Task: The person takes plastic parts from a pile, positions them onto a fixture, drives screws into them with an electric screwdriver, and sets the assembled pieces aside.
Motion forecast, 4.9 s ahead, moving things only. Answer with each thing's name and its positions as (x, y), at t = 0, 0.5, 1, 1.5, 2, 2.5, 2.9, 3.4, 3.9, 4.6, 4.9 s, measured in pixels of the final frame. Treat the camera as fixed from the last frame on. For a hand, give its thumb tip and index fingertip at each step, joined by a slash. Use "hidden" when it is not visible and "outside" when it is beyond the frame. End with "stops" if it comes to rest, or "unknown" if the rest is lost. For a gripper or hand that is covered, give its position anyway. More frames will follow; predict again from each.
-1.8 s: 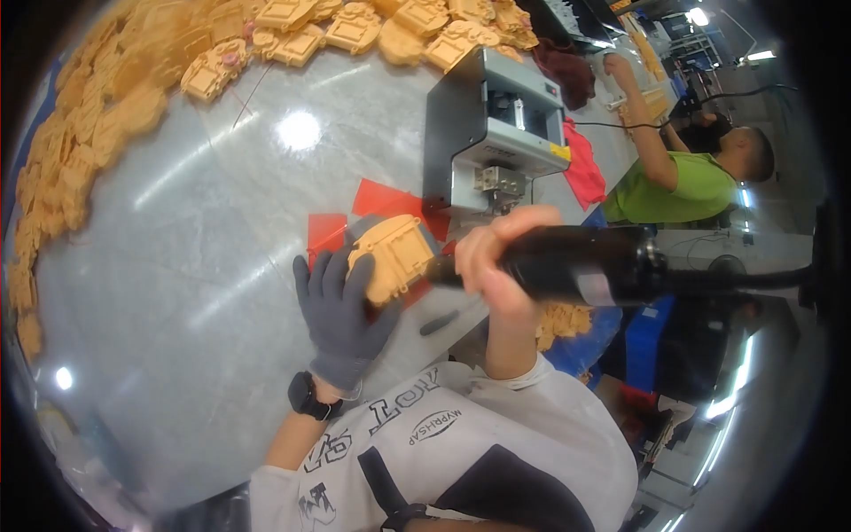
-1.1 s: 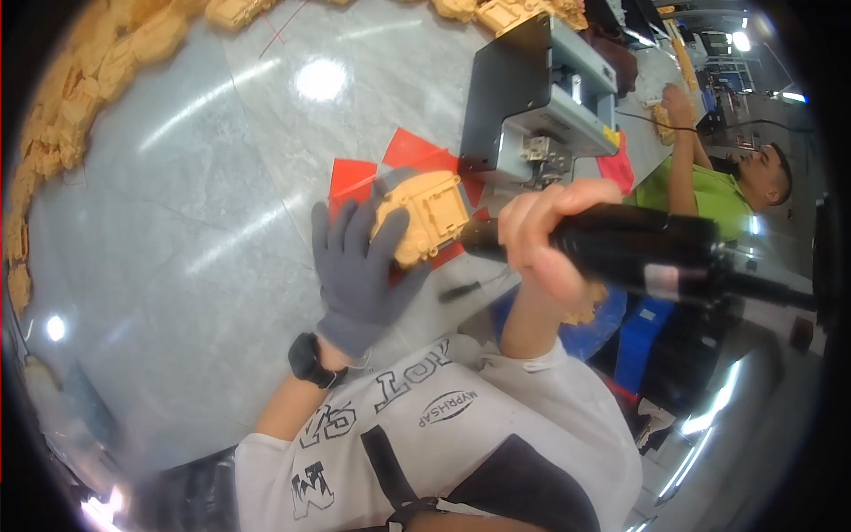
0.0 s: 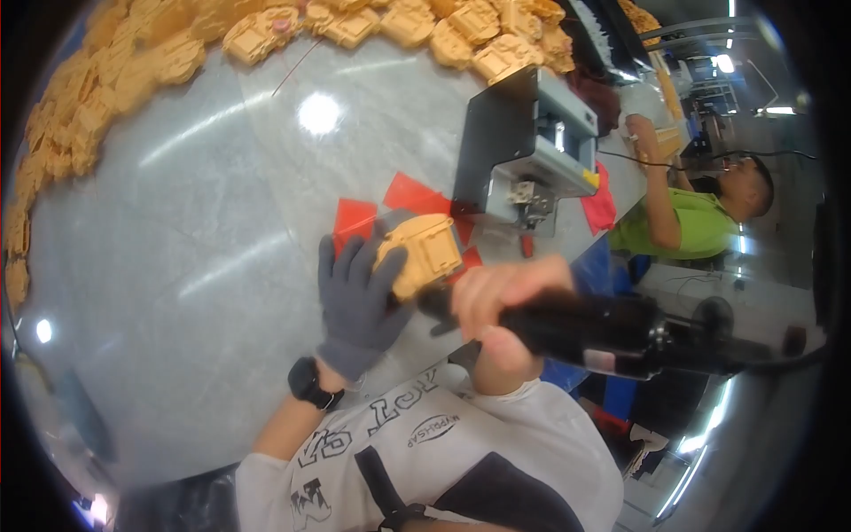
black electric screwdriver: (565, 327) (538, 339) (658, 237) (632, 235) (637, 223) (585, 312) (568, 255) (545, 211) (520, 192) (593, 260) (596, 289)
left hand: (404, 299)/(395, 251) (409, 292)/(398, 253) (415, 296)/(400, 249) (413, 295)/(398, 247) (410, 295)/(398, 248) (412, 296)/(392, 245) (408, 295)/(380, 238) (408, 296)/(378, 236) (406, 294)/(377, 234) (409, 296)/(376, 235) (408, 275)/(389, 247)
right hand: (485, 340)/(519, 298) (445, 339)/(475, 305) (639, 226)/(657, 199) (623, 217)/(644, 196) (619, 209)/(638, 187) (529, 319)/(569, 266) (490, 249)/(536, 194) (473, 211)/(498, 156) (441, 206)/(466, 154) (590, 261)/(610, 212) (581, 272)/(605, 247)

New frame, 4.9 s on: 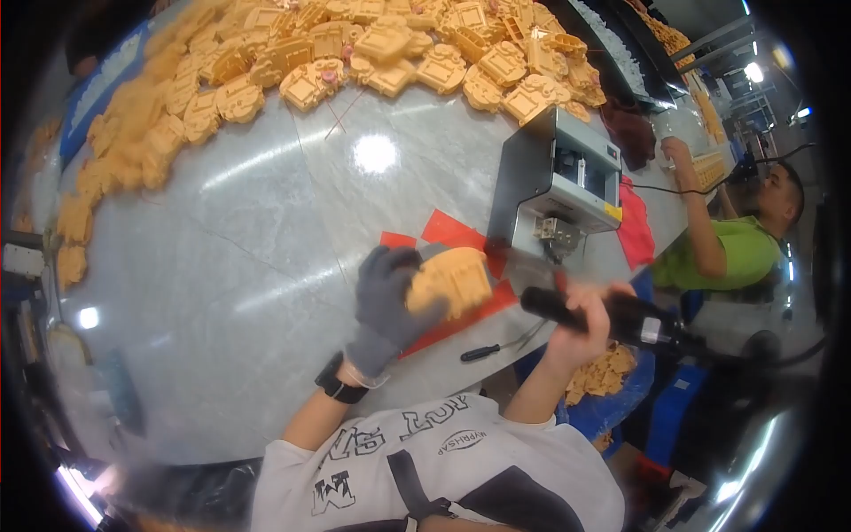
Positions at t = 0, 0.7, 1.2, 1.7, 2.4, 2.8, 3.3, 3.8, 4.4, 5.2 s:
black electric screwdriver: (609, 317) (569, 275) (574, 285) (579, 305) (584, 299) (583, 286) (583, 286) (597, 301) (651, 261) (645, 246)
orange plastic housing: (239, 100) (239, 100) (229, 98) (306, 222) (451, 300) (467, 319) (460, 281) stops
orange plastic housing: (201, 117) (201, 117) (187, 115) (207, 213) stops
left hand: (436, 300)/(420, 274) outside (260, 123)/(232, 82) (326, 235)/(302, 223) (447, 336)/(451, 272) (465, 352)/(459, 284) (452, 318)/(461, 253) (451, 316)/(457, 253) (443, 322)/(454, 263) (455, 320)/(471, 266)
right hand: (594, 300)/(619, 276) (528, 266)/(566, 238) (538, 272)/(573, 251) (550, 285)/(584, 267) (552, 280)/(589, 258) (549, 270)/(584, 251) (548, 268)/(584, 249) (570, 284)/(607, 259) (626, 238)/(661, 220) (612, 230)/(643, 206)

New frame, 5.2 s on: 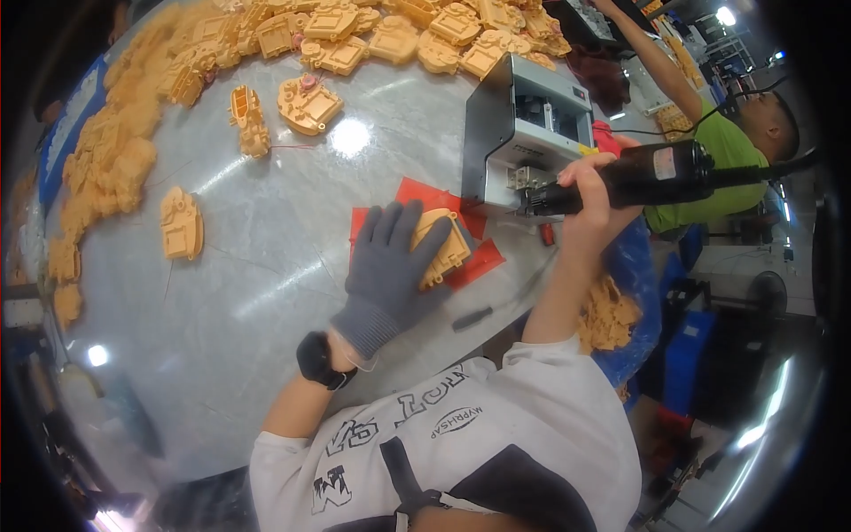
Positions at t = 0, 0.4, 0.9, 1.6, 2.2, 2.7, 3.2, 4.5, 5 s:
black electric screwdriver: (625, 180) (620, 266) (571, 255) (557, 249) (643, 223) (572, 292) (469, 291) (497, 316) (519, 314)
orange plastic housing: (436, 247) (425, 251) (425, 249) (422, 248) (425, 248) (423, 249) (419, 245) (415, 252) (415, 252)
left hand: (437, 287)/(443, 227) (428, 295)/(411, 237) (417, 295)/(402, 245) (418, 294)/(405, 242) (417, 294)/(402, 243) (417, 294)/(397, 242) (412, 293)/(395, 245) (385, 330)/(386, 300) (402, 327)/(401, 307)
right hand: (585, 166)/(616, 137) (583, 250)/(620, 203) (518, 249)/(552, 198) (503, 237)/(540, 203) (611, 190)/(646, 166) (518, 297)/(571, 240) (399, 287)/(424, 253) (517, 337)/(539, 271) (548, 337)/(566, 272)

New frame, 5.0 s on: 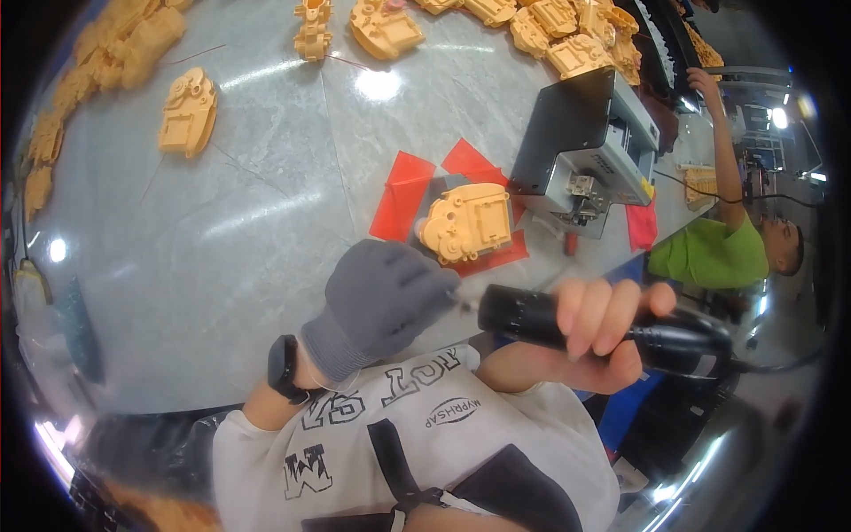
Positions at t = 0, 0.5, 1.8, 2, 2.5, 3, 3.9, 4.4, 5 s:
black electric screwdriver: (609, 330) (614, 330) (586, 320) (579, 312) (571, 295) (682, 228) (613, 190) (612, 193) (662, 292)
left hand: (438, 302)/(447, 280) (439, 312)/(448, 293) (447, 269)/(453, 213) (450, 268)/(455, 214) (451, 265)/(456, 214) (455, 265)/(458, 210) (447, 264)/(438, 192) (441, 246)/(415, 182) (122, 522)/outside
right hand: (631, 359)/(666, 304) (625, 354)/(663, 293) (535, 304)/(595, 269) (521, 292)/(582, 261) (492, 280)/(552, 248) (680, 217)/(705, 202) (517, 170)/(570, 131) (522, 172)/(578, 140) (696, 304)/(713, 276)

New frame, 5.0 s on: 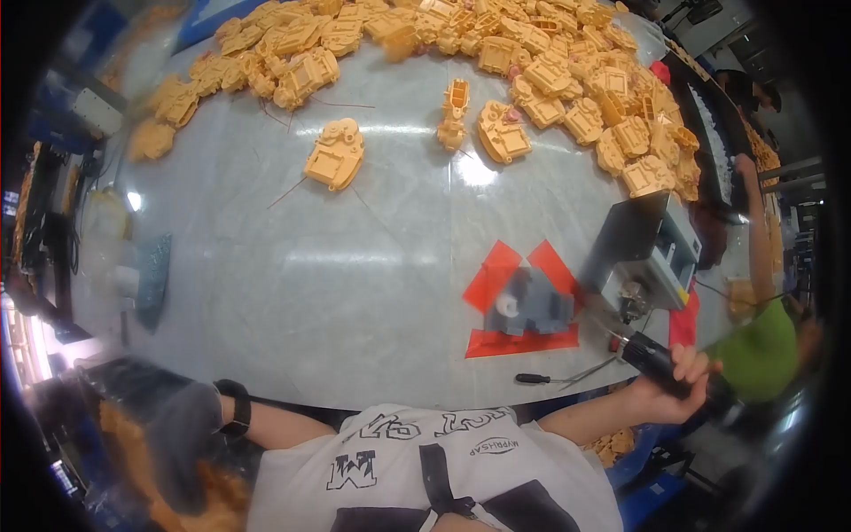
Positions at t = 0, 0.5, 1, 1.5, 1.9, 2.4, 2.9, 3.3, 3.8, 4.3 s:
black electric screwdriver: (675, 372) (678, 391) (668, 386) (668, 393) (694, 387) (709, 370) (676, 381) (658, 350) (653, 350) (714, 339)
orange plastic housing: (334, 154) (434, 226) (416, 273) (519, 317) (549, 307) (552, 307) (542, 306) stops
left hand: (131, 438)/(163, 483) (446, 260)/(420, 220) (426, 270)/(428, 227) (516, 342)/(540, 294) (538, 338)/(567, 285) (542, 335)/(576, 290) (521, 335)/(544, 291) stops
right hand: (702, 382)/(718, 360) (690, 388)/(710, 363) (678, 385)/(698, 362) (673, 388)/(691, 368) (703, 376)/(719, 361) (713, 355)/(732, 342) (654, 373)/(691, 354) (617, 326)/(651, 314) (609, 323)/(643, 318) (703, 312)/(722, 307)

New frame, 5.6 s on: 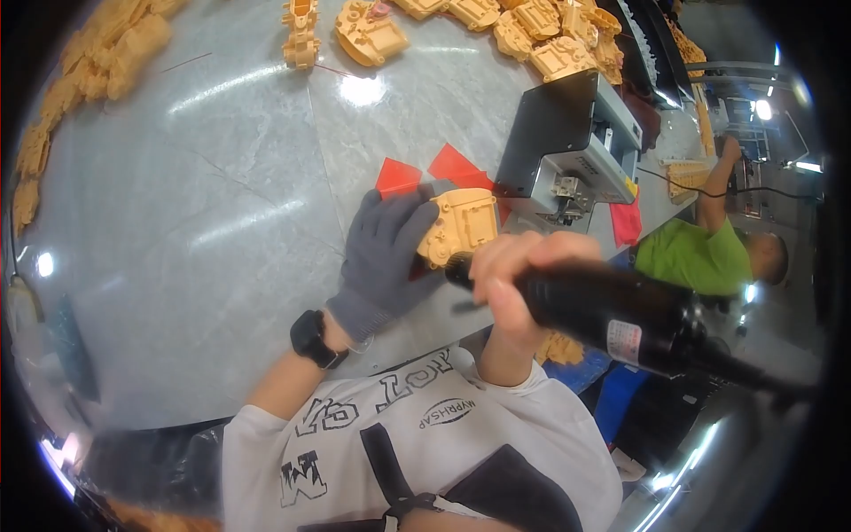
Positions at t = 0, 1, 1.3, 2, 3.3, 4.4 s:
black electric screwdriver: (585, 306) (423, 350) (608, 325) (661, 229) (601, 189) (666, 310)
orange plastic housing: (459, 226) (474, 250) (475, 243) (453, 233) (453, 230) (462, 208)
left hand: (440, 268)/(436, 207) (470, 184)/(480, 166) (446, 251)/(461, 197) (437, 274)/(453, 221) (438, 266)/(428, 203) (434, 196)/(425, 168)
right hand: (488, 287)/(546, 250) (355, 397)/(341, 349) (543, 334)/(601, 230) (650, 202)/(680, 191) (517, 167)/(559, 118) (689, 311)/(711, 288)

